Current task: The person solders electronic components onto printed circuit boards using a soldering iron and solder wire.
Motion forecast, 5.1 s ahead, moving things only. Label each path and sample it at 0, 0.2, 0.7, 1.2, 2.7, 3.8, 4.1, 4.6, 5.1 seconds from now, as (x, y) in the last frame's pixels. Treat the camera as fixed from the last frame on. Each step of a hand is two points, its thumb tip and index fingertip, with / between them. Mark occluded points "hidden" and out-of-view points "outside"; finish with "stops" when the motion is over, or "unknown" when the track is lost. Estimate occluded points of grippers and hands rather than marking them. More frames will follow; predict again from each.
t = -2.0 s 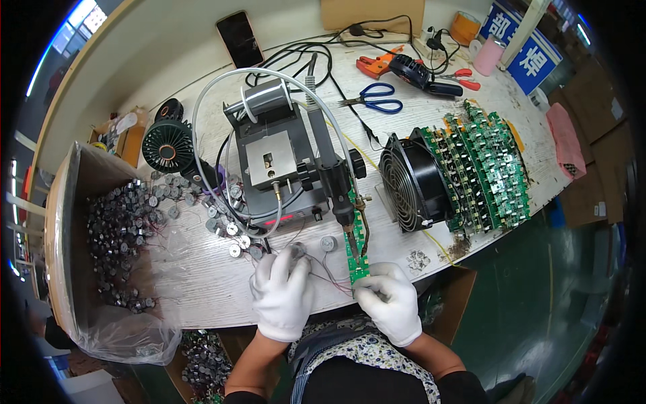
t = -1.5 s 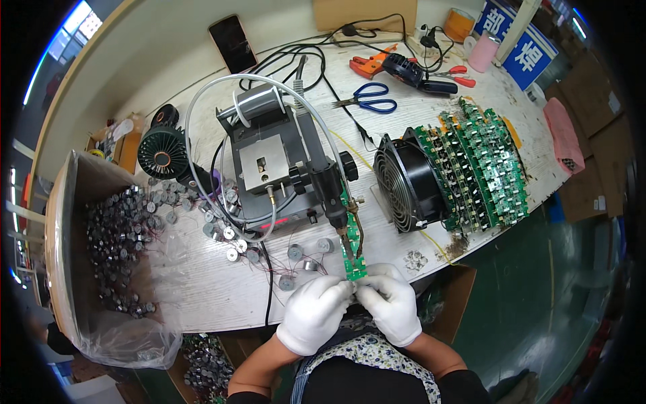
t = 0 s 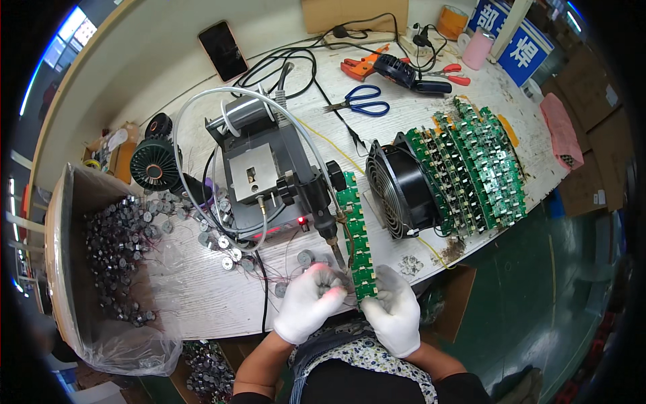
long green circuit board strip: (358, 240) (353, 232) (346, 225) (349, 226) (350, 232) (351, 263) (354, 263) (341, 265) (340, 267)
small round silver motor with wires: (282, 289) (282, 289) (282, 289) (282, 289) (282, 289) (282, 289) (281, 298) (301, 294) hidden
left hand: (340, 288)/(335, 285) (338, 283)/(333, 281) (332, 274)/(326, 274) (334, 278)/(329, 277) (336, 282)/(333, 275) (339, 289)/(334, 291) (302, 291)/(291, 283) (323, 306)/(295, 275) (337, 314)/(331, 283)
right hand: (365, 299)/(377, 267) (358, 296)/(370, 261) (353, 293)/(367, 256) (353, 294)/(366, 260) (355, 296)/(367, 264) (358, 300)/(364, 270) (363, 296)/(362, 271) (350, 301)/(349, 291) (346, 302)/(347, 295)

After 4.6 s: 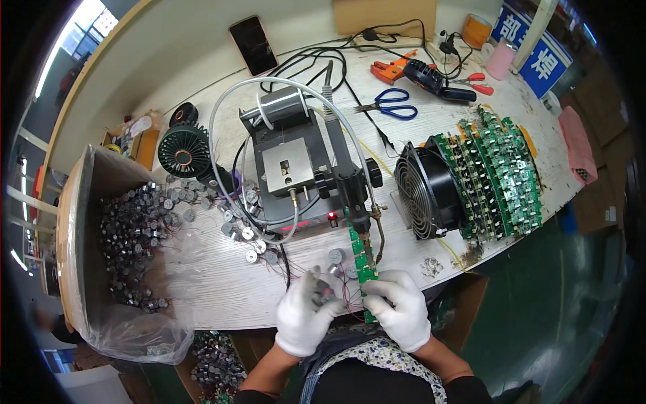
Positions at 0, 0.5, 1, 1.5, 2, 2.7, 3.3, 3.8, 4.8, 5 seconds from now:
long green circuit board strip: (364, 263) (364, 264) (366, 265) (372, 263) (370, 263) (375, 256) (377, 246) stops
left hand: (343, 302)/(319, 269) (356, 311)/(357, 278) (338, 287)/(342, 275) (358, 296)/(357, 286) (358, 285)/(349, 286) (359, 283)/(356, 283) (357, 271)/(354, 272) stops
right hand: (371, 299)/(370, 288) (367, 299)/(368, 292) (370, 296)/(370, 290) (376, 295)/(376, 281) (375, 297)/(375, 280) (376, 295)/(384, 272) (377, 288)/(389, 259) stops

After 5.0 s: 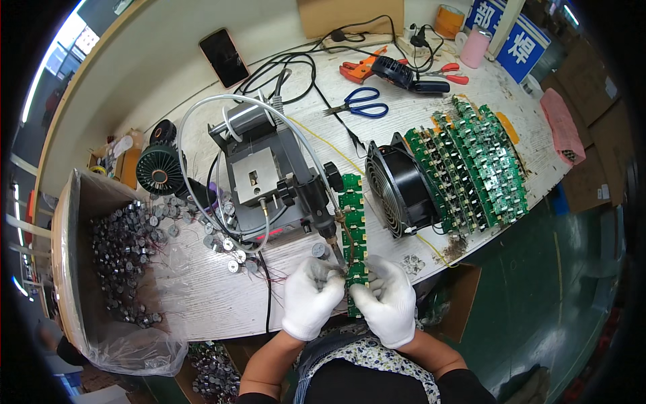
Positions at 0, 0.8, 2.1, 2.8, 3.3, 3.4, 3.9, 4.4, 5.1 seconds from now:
long green circuit board strip: (355, 246) (353, 250) (349, 259) (353, 252) (352, 256) (351, 257) (356, 265) (352, 267) (347, 265)
small round silver motor with wires: (252, 265) (252, 265) (252, 265) (252, 265) (252, 265) (252, 265) (252, 265) (256, 265) (270, 273)
left hand: (338, 275)/(333, 273) (338, 280)/(333, 277) (338, 283)/(333, 282) (340, 279)/(334, 279) (339, 280)/(334, 283) (338, 280)/(333, 282) (261, 284)/(255, 283) (258, 275)/(249, 259) (275, 276)/(266, 263)
right hand: (353, 288)/(364, 260) (355, 295)/(367, 264) (357, 292)/(360, 263) (360, 292)/(367, 261) (358, 290)/(365, 260) (357, 291)/(363, 261) (364, 293)/(362, 279) (361, 293)/(357, 283) (359, 294)/(354, 285)

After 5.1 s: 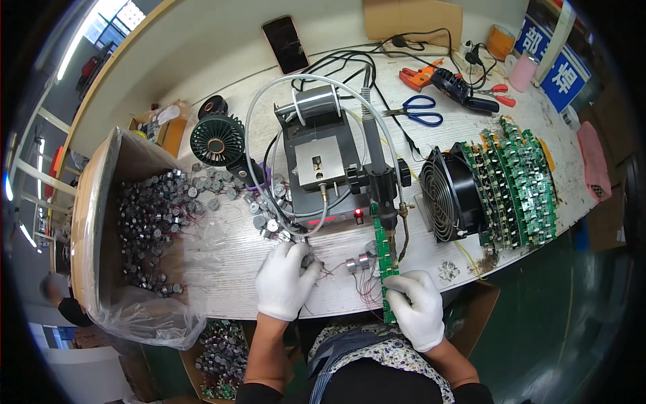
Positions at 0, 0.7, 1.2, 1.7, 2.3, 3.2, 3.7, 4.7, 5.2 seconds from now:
small round silver motor with wires: (308, 261) hidden hidden (340, 252) (340, 257) stops
left hand: (311, 264)/(305, 250) (381, 323)/(384, 317) (340, 293)/(346, 284) (372, 296)/(376, 289) (371, 286)/(366, 280) (370, 288)/(367, 281) (376, 296)/(376, 286) (370, 284)/(364, 278) (372, 276)/(367, 270)

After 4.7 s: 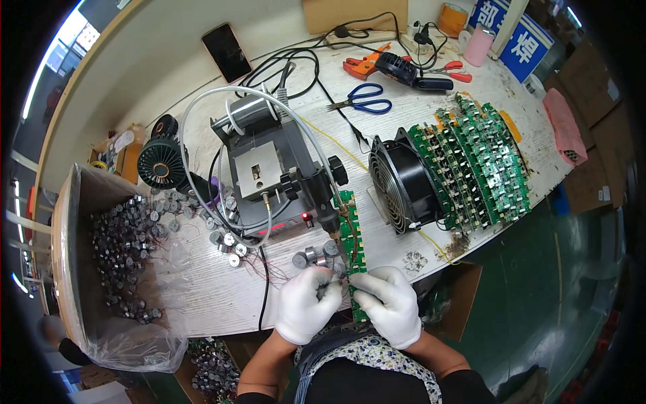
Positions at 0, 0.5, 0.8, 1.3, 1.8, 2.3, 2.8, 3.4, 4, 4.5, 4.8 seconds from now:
long green circuit board strip: (354, 257) (357, 260) (358, 260) (358, 257) (359, 256) (357, 260) (358, 261) (356, 262) (365, 267) stops
left hand: (336, 285)/(329, 279) (336, 277)/(331, 270) (339, 275)/(335, 274) (340, 274)/(337, 272) (340, 272)/(337, 268) (340, 274)/(335, 276) (342, 276)/(337, 273) (341, 276)/(335, 273) (348, 283)/(343, 282) (250, 275)/(248, 267) (258, 279)/(257, 271)
right hand: (359, 295)/(356, 277) (361, 299)/(361, 283) (361, 301)/(362, 286) (362, 300)/(364, 284) (361, 300)/(364, 286) (362, 299)/(362, 286) (362, 302)/(363, 289) (362, 302)/(363, 288) (364, 297)/(375, 253) stops

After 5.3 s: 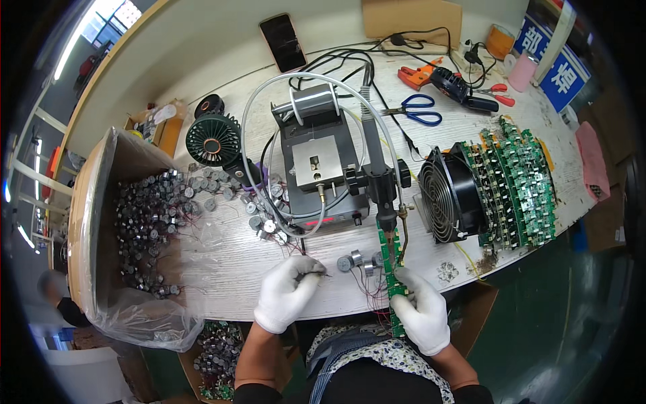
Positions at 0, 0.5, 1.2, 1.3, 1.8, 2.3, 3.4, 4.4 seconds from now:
left hand: (317, 275)/(314, 267) (366, 292)/(365, 282) (368, 286)/(363, 282) (368, 285)/(363, 282) (373, 284)/(368, 280) (376, 280)/(374, 278) (374, 274)/(371, 274) (378, 275)/(372, 276)
right hand: (396, 299)/(398, 274) (394, 299)/(393, 276) (393, 300)/(389, 283) (393, 301)/(388, 283) (393, 303)/(391, 287) (389, 309)/(392, 293) (390, 304)/(394, 288) (391, 307)/(396, 295)

